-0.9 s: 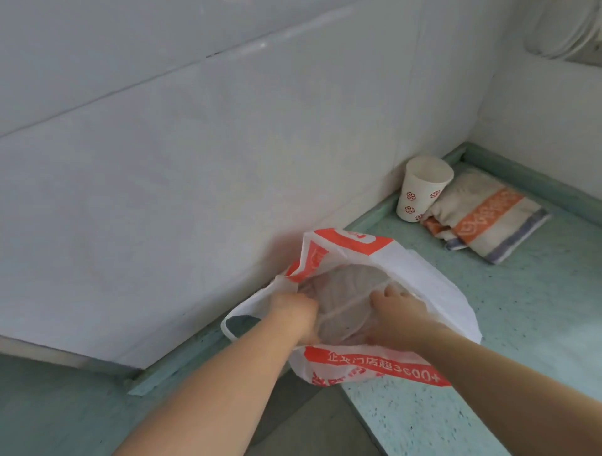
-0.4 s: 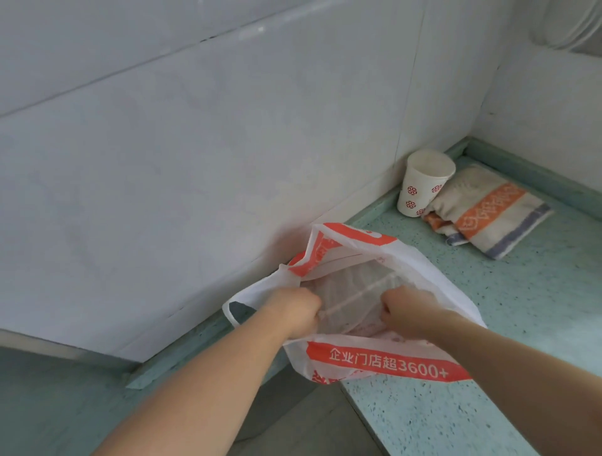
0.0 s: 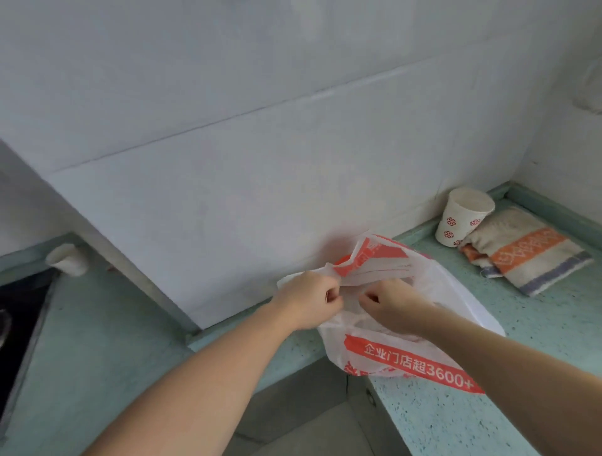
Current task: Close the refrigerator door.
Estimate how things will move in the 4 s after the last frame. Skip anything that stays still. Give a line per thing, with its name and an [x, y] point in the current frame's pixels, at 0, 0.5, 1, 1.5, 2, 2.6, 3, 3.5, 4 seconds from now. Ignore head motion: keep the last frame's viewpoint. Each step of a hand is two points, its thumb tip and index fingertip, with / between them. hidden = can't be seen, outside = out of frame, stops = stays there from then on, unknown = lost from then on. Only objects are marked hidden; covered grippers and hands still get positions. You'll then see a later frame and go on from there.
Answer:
left hand: [337, 297]/[328, 306] outside unknown
right hand: [358, 297]/[371, 315] outside unknown

